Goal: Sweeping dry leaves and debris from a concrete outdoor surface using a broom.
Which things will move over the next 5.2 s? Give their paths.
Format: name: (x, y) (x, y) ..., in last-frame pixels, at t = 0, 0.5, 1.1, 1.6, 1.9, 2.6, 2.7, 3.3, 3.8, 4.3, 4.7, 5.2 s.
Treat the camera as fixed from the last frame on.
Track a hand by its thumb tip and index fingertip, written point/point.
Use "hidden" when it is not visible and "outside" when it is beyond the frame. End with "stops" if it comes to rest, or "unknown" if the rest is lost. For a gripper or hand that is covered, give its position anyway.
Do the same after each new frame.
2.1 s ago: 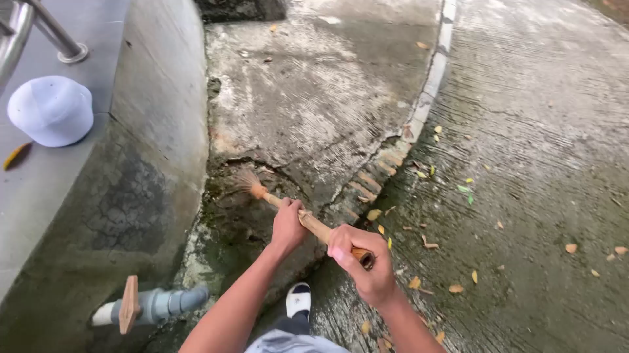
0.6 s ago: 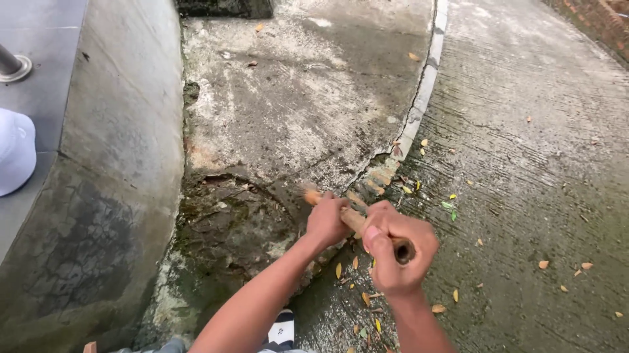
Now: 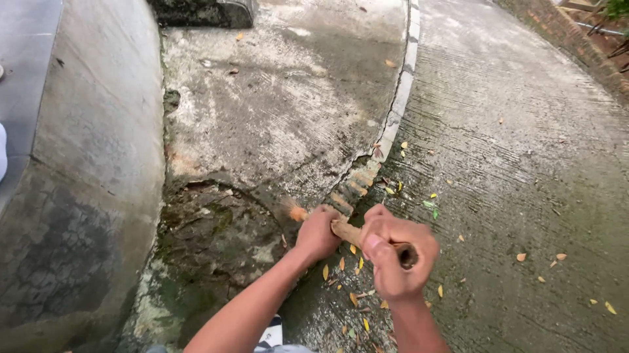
stick broom with bamboo handle: (339, 227) (346, 250) (377, 302) (371, 282) (333, 265) (349, 230) (324, 213) (412, 277) (460, 337) outside (374, 301) (295, 217)
left hand: (343, 231)/(337, 220) (347, 254)/(342, 247) (371, 294)/(367, 285) (371, 268)/(359, 260) (334, 259)/(326, 252) (348, 233)/(344, 225) (320, 218)/(324, 206) (412, 288)/(408, 278) (443, 341)/(436, 324) (441, 348)/(444, 337) (358, 285)/(357, 271) (297, 217)/(294, 202)
right hand: (380, 241)/(387, 260) (385, 264)/(384, 283) (449, 331)/(447, 324) (418, 341)/outside (358, 309)/(359, 315) (382, 260)/(375, 269) (346, 238)/(341, 242) (441, 280)/(434, 290) outside outside (513, 340)/outside (377, 230)/(382, 257)

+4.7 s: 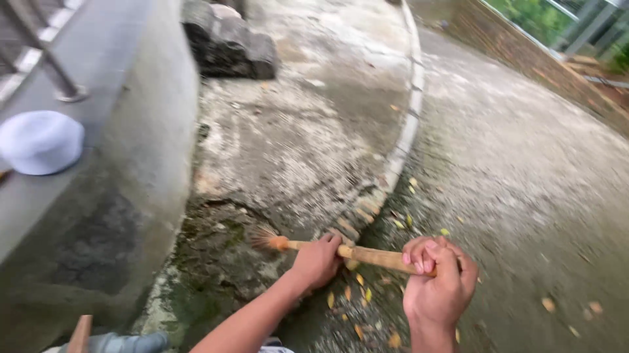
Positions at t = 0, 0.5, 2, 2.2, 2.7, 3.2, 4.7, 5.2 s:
stick broom with bamboo handle: (344, 251) (283, 179) (262, 59) (250, 52) (232, 18) (255, 14) outside outside
left hand: (340, 258)/(339, 246) (289, 195)/(288, 183) (269, 98)/(267, 90) (262, 90)/(256, 80) (243, 54)/(245, 47) (264, 38)/(262, 37) (268, 6)/(277, 9) (290, 28)/(292, 32)
right hand: (434, 245)/(434, 269) (333, 164)/(335, 183) (273, 4)/(277, 13) outside/(264, 7) outside outside outside outside

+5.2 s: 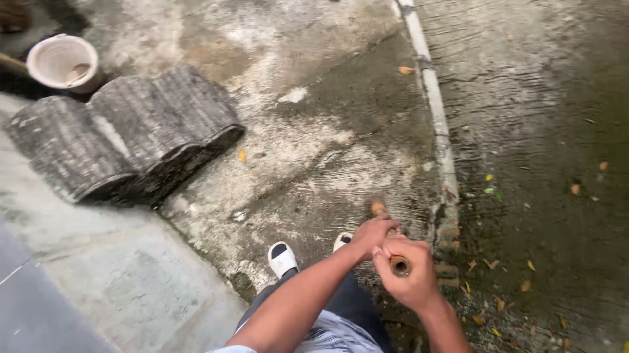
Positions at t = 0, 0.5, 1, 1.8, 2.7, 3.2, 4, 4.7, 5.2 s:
stick broom with bamboo handle: (392, 234) (309, 208) (355, 204) (362, 175) (308, 185) (277, 205) (272, 207) (218, 243) (249, 229)
left hand: (399, 244)/(394, 234) (313, 208)/(311, 191) (365, 211)/(357, 195) (369, 186)/(362, 173) (320, 180)/(314, 179) (287, 206)/(285, 199) (294, 202)/(287, 198) (243, 225)/(235, 225) (267, 215)/(259, 216)
right hand: (376, 251)/(389, 264) (327, 224)/(338, 237) (360, 220)/(370, 235) (379, 181)/(381, 187) (317, 202)/(327, 223) (303, 209)/(309, 228) (272, 217)/(286, 233) (203, 274)/(220, 284) (240, 255)/(251, 260)

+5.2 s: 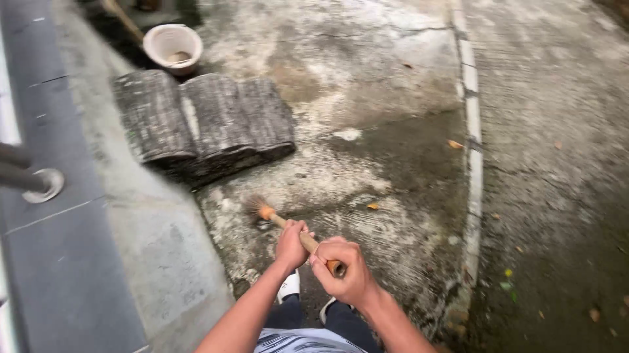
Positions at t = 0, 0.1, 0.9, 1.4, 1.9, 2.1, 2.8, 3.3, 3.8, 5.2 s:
stick broom with bamboo handle: (306, 239) (330, 233) (393, 288) (503, 292) (432, 242) (467, 252) (466, 204) (418, 137) (533, 80) outside
small yellow-orange leaf: (372, 206) (372, 206) (372, 206) (372, 206) (372, 206) (372, 206) (503, 187) (434, 222) stops
left hand: (313, 232)/(305, 231) (333, 229)/(330, 224) (382, 289)/(380, 281) (481, 290)/(479, 279) (410, 238)/(412, 228) (446, 252)/(446, 247) (448, 220)/(447, 210) (402, 151)/(405, 145) (526, 95)/(522, 95) outside
right hand: (312, 258)/(321, 266) (330, 256)/(340, 265) (427, 314)/(432, 322) (582, 320)/(588, 344) (488, 261)/(493, 272) (508, 262)/(518, 276) (546, 209)/(550, 225) (451, 135)/(453, 143) (533, 39)/(543, 46) outside

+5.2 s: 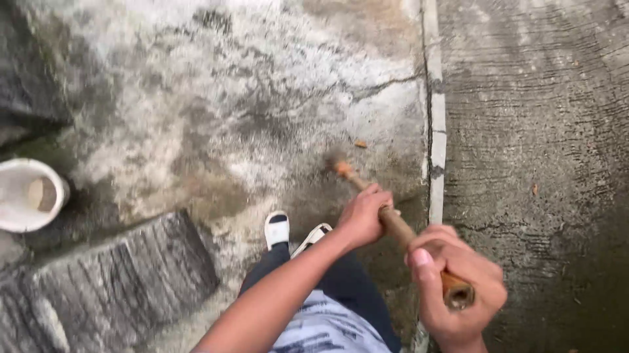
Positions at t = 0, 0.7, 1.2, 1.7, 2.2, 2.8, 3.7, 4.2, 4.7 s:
stick broom with bamboo handle: (388, 215) (501, 176) (516, 155) (615, 132) (526, 27) (595, 67) (527, 35) (570, 48) (611, 45)
left hand: (398, 214)/(388, 209) (479, 192)/(479, 184) (486, 179)/(483, 169) (571, 162)/(571, 155) (484, 65)/(484, 58) (536, 109)/(540, 108) (478, 53)/(482, 64) (509, 64)/(509, 71) (547, 61)/(553, 68)
right hand: (421, 247)/(426, 276) (556, 172)/(559, 188) (623, 148)/(622, 166) outside outside outside outside outside outside

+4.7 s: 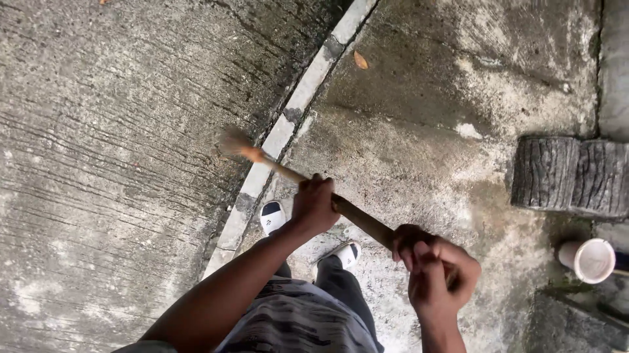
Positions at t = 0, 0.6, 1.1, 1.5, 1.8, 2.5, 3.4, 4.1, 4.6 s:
stick broom with bamboo handle: (335, 202) (373, 226) (357, 249) (300, 205) (356, 196) (428, 72) (398, 44) (257, 87) outside
broad orange leaf: (361, 61) (361, 61) (361, 61) (361, 61) (361, 61) (361, 61) outside (261, 47) (261, 47)
narrow brown leaf: (382, 181) (382, 181) (292, 205) (174, 170) stops
left hand: (336, 205)/(329, 194) (375, 226)/(363, 218) (357, 248)/(352, 241) (296, 202)/(290, 190) (368, 192)/(356, 186) (430, 89)/(427, 84) (402, 60)/(398, 55) (273, 100)/(264, 90) outside
right hand: (419, 244)/(422, 274) (448, 280)/(437, 282) (391, 285)/(396, 310) (369, 254)/(365, 275) (387, 241)/(387, 268) (439, 62)/(439, 82) (431, 58)/(422, 55) (347, 56)/(346, 58) outside

